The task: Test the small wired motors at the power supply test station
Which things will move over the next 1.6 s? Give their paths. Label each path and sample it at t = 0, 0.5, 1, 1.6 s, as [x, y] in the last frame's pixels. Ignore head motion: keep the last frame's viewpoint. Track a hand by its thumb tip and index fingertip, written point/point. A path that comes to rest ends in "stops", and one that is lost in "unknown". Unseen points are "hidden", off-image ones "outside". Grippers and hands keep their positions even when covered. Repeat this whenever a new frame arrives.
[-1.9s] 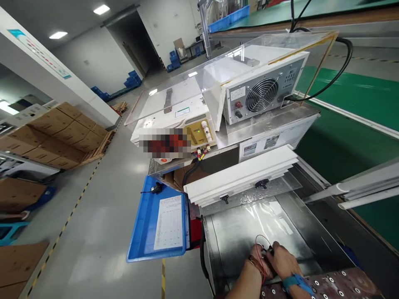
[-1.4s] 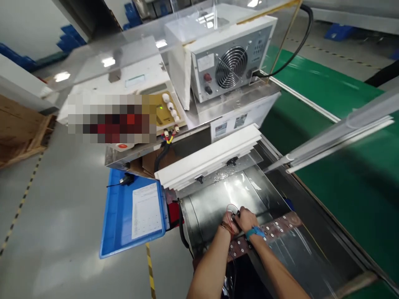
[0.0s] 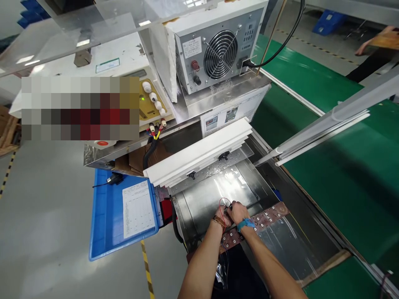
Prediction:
left hand: [229, 206]/[229, 208] [220, 203]/[224, 209] unknown

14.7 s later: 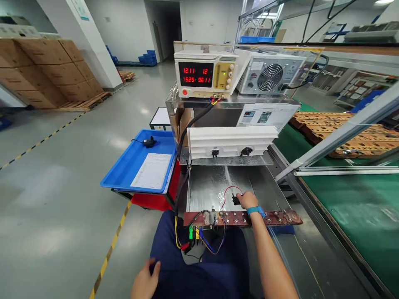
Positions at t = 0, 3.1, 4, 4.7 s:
small black motor with red wire: [236, 199] [233, 184] [235, 182] [242, 189]
left hand: [159, 262]/[158, 263] [240, 209]/[238, 214] [235, 204]/[232, 209] [255, 292]/[258, 292]
right hand: [238, 194]/[242, 199] [236, 182]/[231, 181] [240, 181]/[237, 182] [247, 188]/[247, 191]

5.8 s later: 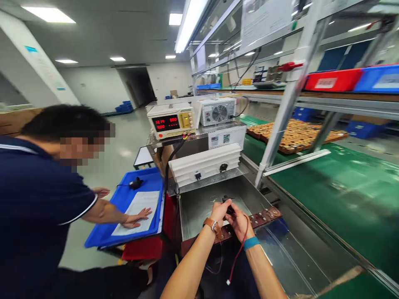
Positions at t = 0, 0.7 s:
small black motor with red wire: [228, 205] [215, 197]
left hand: [232, 199]/[229, 206] [217, 200]/[212, 195]
right hand: [228, 202]/[228, 204] [235, 213]/[226, 211]

